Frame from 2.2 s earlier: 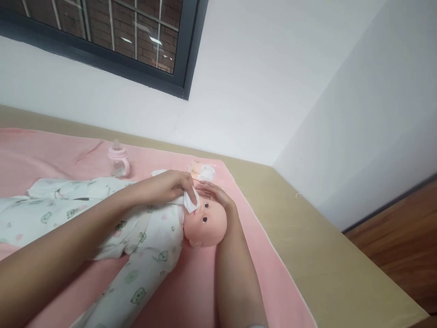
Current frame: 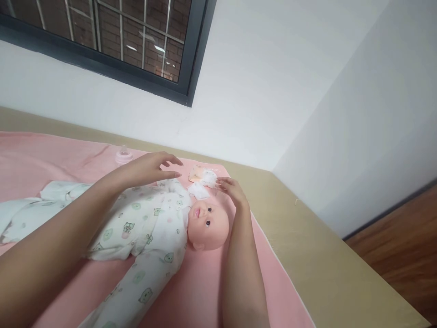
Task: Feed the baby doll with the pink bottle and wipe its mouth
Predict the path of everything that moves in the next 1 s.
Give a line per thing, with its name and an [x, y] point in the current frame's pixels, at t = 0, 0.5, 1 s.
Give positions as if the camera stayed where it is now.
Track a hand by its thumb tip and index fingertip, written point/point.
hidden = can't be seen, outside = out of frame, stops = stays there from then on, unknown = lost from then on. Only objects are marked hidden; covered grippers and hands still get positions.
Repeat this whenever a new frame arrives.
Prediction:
clear bottle cap: hidden [222, 191] [229, 185]
left hand: [181, 174]/[179, 168] [132, 146]/[109, 133] [132, 162]/[123, 155]
right hand: [219, 183]/[217, 180] [215, 198]/[219, 185] [223, 188]/[227, 180]

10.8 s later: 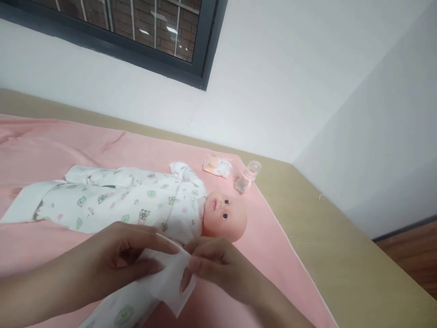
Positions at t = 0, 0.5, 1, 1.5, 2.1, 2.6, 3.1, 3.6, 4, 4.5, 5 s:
white wipe: [171, 278] [169, 276] [166, 294] [173, 289] [176, 287] [177, 290] [177, 290] [177, 290] [178, 286] stops
right hand: [191, 260]/[174, 296] [183, 288]/[175, 280] [199, 289]/[183, 284] [197, 246]/[189, 238] [198, 241]/[192, 234] [196, 240]/[198, 228] [194, 240]/[196, 231] [198, 234]/[199, 228] [194, 242]/[195, 230] [203, 232]/[201, 225] [204, 233]/[203, 228]

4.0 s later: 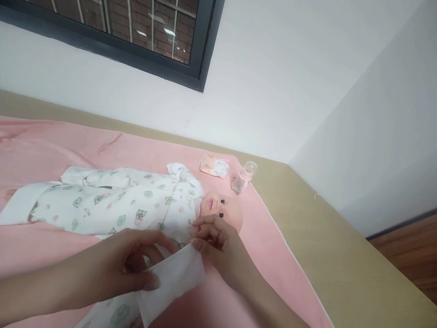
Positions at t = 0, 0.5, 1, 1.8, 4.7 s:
white wipe: [173, 282] [171, 280] [174, 280] [171, 274] [213, 185]
left hand: [161, 284]/[177, 262] [162, 284]/[178, 261] [165, 283]/[177, 260] [164, 280]/[176, 255] [130, 238]/[157, 210]
right hand: [190, 240]/[191, 229] [199, 230]/[197, 224] [199, 231]/[199, 227] [196, 247]/[193, 227] [244, 172]/[255, 161]

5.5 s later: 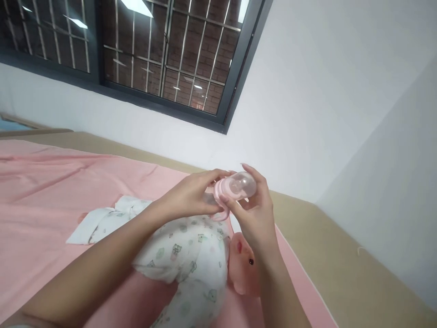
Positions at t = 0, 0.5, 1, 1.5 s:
pink baby bottle: [221, 192] [178, 174] [163, 182] [160, 182]
clear bottle cap: [243, 185] [285, 200] [268, 225] [272, 228]
left hand: [226, 207]/[235, 180] [178, 182]/[180, 172] [163, 185]/[164, 176] [162, 186]/[160, 175]
right hand: [226, 194]/[245, 166] [275, 204]/[286, 194] [262, 228]/[270, 220] [267, 222]/[274, 219]

